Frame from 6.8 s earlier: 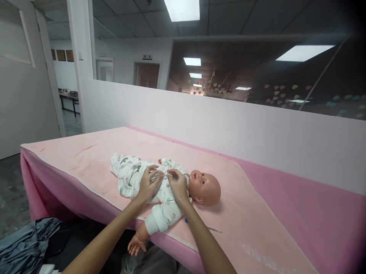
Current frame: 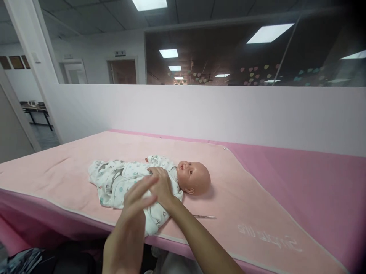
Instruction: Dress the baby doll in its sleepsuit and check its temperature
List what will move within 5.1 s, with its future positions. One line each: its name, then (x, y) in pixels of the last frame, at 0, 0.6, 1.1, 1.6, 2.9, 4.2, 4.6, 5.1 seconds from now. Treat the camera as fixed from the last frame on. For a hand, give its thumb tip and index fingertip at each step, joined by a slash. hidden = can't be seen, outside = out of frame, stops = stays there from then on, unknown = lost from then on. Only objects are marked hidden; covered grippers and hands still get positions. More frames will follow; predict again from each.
right hand: (151, 175)/(147, 170) (150, 175)/(146, 172) (143, 176)/(144, 177) stops

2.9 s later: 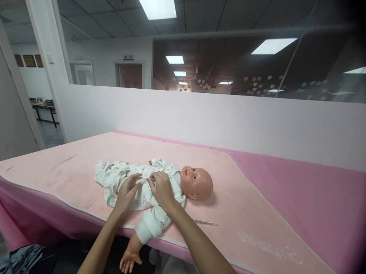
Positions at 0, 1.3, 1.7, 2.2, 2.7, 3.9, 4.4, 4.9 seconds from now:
right hand: (149, 178)/(150, 180) (150, 178)/(150, 180) (149, 179)/(150, 181) (149, 179)/(150, 181) (150, 178)/(150, 180) (120, 269)/(122, 255) outside outside

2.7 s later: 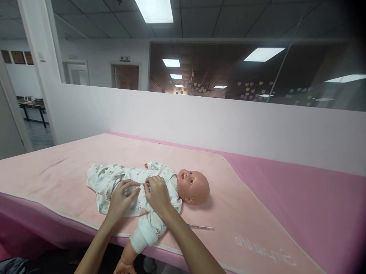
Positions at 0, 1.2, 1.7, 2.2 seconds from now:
right hand: (145, 183)/(146, 185) outside/(115, 267) outside outside

